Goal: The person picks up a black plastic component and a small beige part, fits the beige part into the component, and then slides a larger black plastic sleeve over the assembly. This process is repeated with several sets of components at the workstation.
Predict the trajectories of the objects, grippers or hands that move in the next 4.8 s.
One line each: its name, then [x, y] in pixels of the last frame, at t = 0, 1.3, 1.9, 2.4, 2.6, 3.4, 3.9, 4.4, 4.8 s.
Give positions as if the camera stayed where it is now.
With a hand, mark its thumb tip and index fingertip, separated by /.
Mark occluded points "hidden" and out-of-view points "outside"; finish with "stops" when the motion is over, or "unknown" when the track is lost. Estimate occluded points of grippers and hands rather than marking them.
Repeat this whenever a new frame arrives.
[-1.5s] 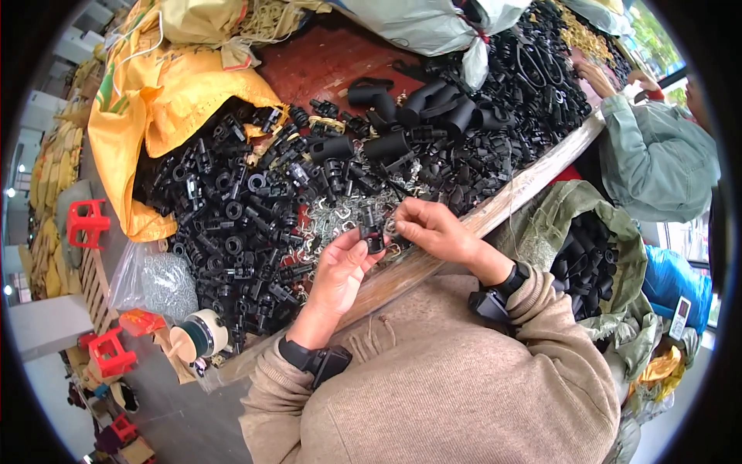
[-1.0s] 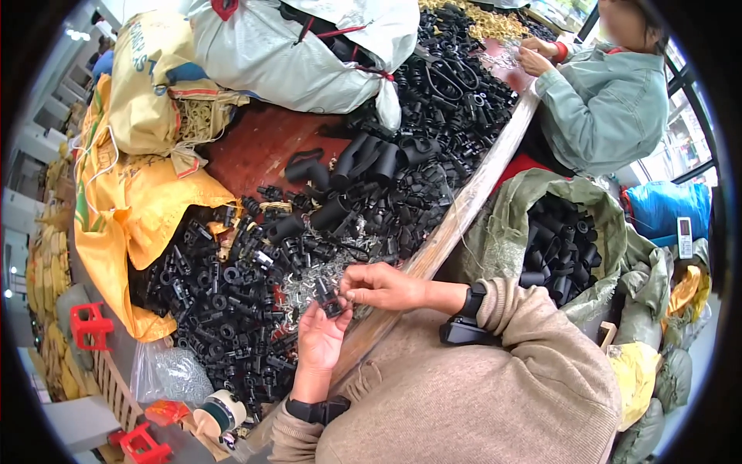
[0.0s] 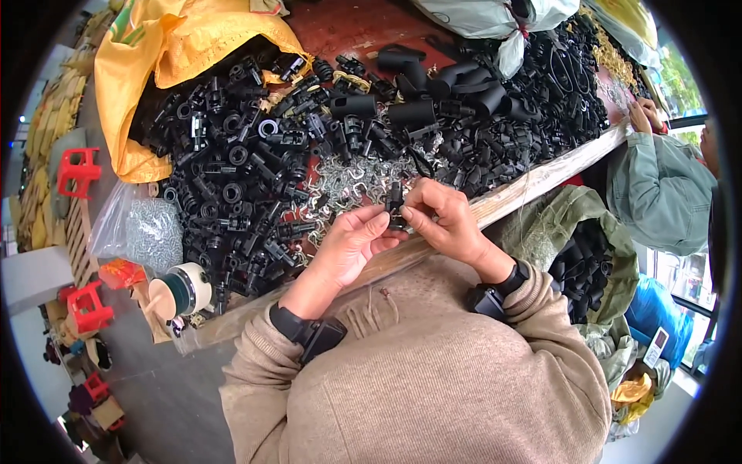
black plastic component: [395, 209] [387, 209] [372, 211] [349, 194] [347, 196] [387, 238] [382, 224] [364, 201] [376, 195]
small beige part: hidden hidden hidden [384, 178] [379, 207] [395, 229] [376, 233] [365, 216] [378, 209]
left hand: [381, 215]/[395, 209] [376, 224]/[385, 213] [364, 221]/[371, 211] [347, 209]/[356, 191] [337, 209]/[348, 187] [372, 226]/[393, 228] [370, 234]/[386, 233] [359, 219]/[367, 209] [372, 213]/[376, 201]
right hand: [407, 211]/[416, 209] [414, 131]/[422, 124] [390, 106]/[392, 100] [400, 174]/[393, 164] [388, 213]/[377, 202] [404, 247]/[387, 216] [410, 228]/[401, 203] [446, 172]/[445, 162] [419, 179]/[414, 173]

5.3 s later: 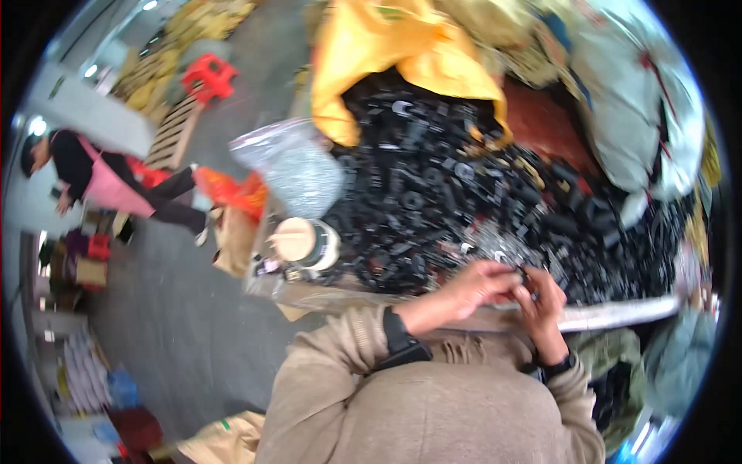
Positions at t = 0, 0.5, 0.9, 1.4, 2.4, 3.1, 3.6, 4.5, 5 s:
black plastic component: [518, 277] [530, 272] [498, 269] [522, 263] [521, 302] [523, 300] [528, 296] [521, 301] [505, 304]
small beige part: hidden hidden hidden [512, 261] [516, 298] [515, 294] hidden hidden hidden
large black plastic sleeve: [561, 225] [561, 225] [560, 225] [605, 273] [546, 310] [532, 310] [540, 316] [532, 320] [519, 321]
left hand: [517, 277]/[521, 277] [526, 280]/[522, 291] [502, 274]/[505, 263] [512, 266]/[518, 255] [517, 304]/[521, 297] [518, 301]/[519, 293] [528, 301]/[528, 283] [521, 251]/[517, 249] [519, 237]/[523, 237]
right hand: [516, 285]/[527, 270] [572, 235]/[577, 220] [563, 237]/[570, 218] [610, 277]/[609, 253] [542, 327]/[543, 281] [544, 305]/[533, 284] [570, 347]/[528, 280] [570, 335]/[525, 278] [569, 323]/[508, 279]

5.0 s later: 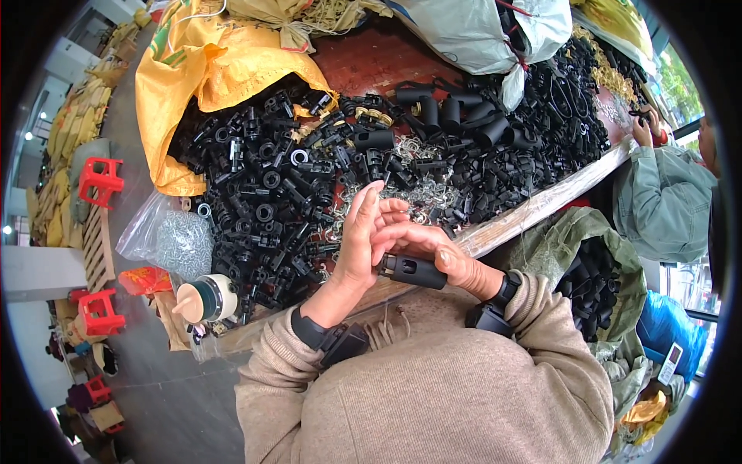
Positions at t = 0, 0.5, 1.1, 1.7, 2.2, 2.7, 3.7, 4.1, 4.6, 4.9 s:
large black plastic sleeve: [416, 271] [413, 272] [457, 266] hidden hidden hidden hidden hidden hidden hidden
black plastic component: hidden hidden hidden hidden [374, 202] [376, 228] [378, 228] [381, 221] [387, 229] [383, 227]
left hand: [365, 191]/[384, 185] [364, 196]/[386, 189] [419, 204]/[418, 192] [424, 174]/[422, 161] [365, 201]/[373, 191] [371, 226]/[382, 215] [397, 226]/[393, 223] [397, 221]/[394, 224] [402, 229]/[399, 221] [403, 226]/[398, 226]
right hand: [455, 255]/[374, 240] [444, 254]/[375, 244] [468, 262]/[425, 255] [570, 257]/[575, 240] [436, 225]/[435, 217] [434, 219]/[431, 213] [406, 220]/[406, 231] [407, 230]/[408, 224] [410, 223]/[410, 231] [409, 222]/[410, 232]

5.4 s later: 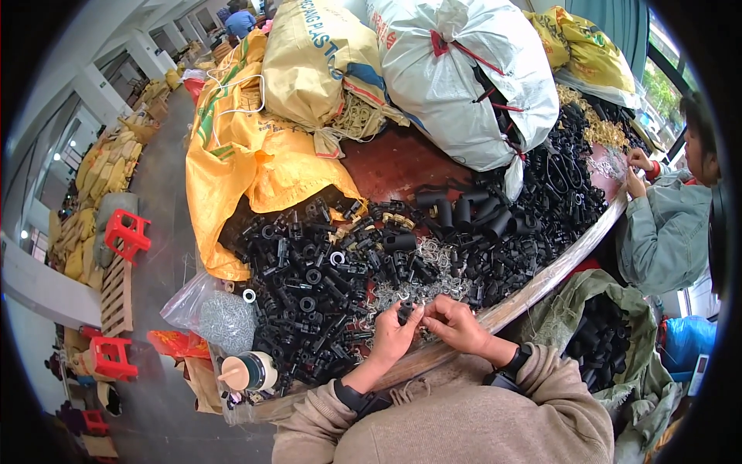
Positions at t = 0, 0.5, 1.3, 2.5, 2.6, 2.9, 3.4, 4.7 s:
black plastic component: [405, 313] [405, 313] [402, 313] [407, 335] [409, 339] [415, 335] [433, 332] [427, 327]
left hand: [419, 309]/[416, 313] [422, 309]/[417, 311] [419, 309]/[415, 315] [410, 329]/[415, 324] [409, 332]/[416, 326] [410, 332]/[420, 325] [422, 334]/[433, 330] [421, 335]/[428, 330]
right hand: [426, 317]/[429, 316] [424, 319]/[427, 318] [424, 314]/[425, 318] [430, 337]/[431, 333] [432, 339]/[433, 336] [495, 283]/[497, 283] [441, 342]/[442, 338] [453, 263]/[454, 256]

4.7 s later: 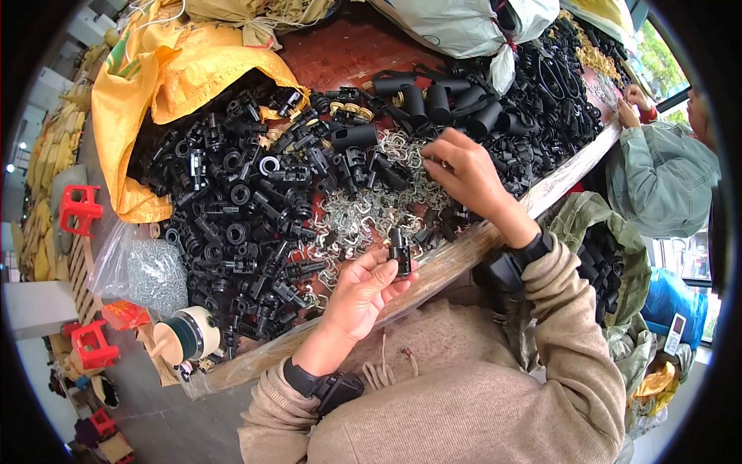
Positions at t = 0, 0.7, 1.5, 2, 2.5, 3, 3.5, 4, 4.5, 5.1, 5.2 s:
left hand: [394, 264]/[402, 256] [387, 262]/[398, 250] [387, 254]/[401, 241] [393, 258]/[406, 244] [391, 260]/[401, 245] [388, 267]/[398, 251] [367, 258]/[377, 246] [387, 255]/[399, 247] [385, 252]/[395, 244] stops
right hand: [430, 164]/[431, 155] [425, 161]/[427, 154] [429, 220]/[429, 231] [431, 233]/[434, 232] [418, 283]/[409, 258] [397, 291]/[399, 257] [404, 300]/[398, 263] [425, 272]/[415, 245] [454, 194]/[454, 180] [448, 184]/[450, 168] [451, 181]/[454, 165]

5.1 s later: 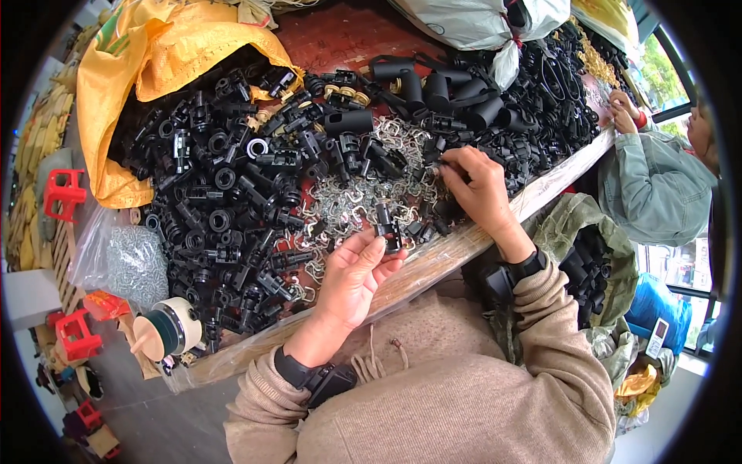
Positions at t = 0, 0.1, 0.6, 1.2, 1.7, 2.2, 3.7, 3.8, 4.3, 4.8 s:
black plastic component: [387, 230] [388, 230] [391, 230] [399, 230] [390, 220] [355, 210] [392, 233] [397, 236] [395, 242] [391, 243]
left hand: [378, 243]/[386, 234] [378, 242]/[387, 233] [381, 241]/[389, 233] [386, 239]/[391, 228] [380, 237]/[387, 223] [342, 227]/[353, 218] [376, 251]/[389, 236] [379, 251]/[391, 236] [379, 251]/[391, 244] [382, 250]/[394, 242]
right hand: [443, 177]/[446, 160] [447, 174]/[451, 157] [435, 182]/[436, 173] [426, 213]/[425, 210] [408, 228]/[409, 225] [416, 221]/[421, 229] [412, 240]/[421, 239] [407, 245]/[418, 244] [408, 251]/[413, 251] [407, 248]/[409, 247]

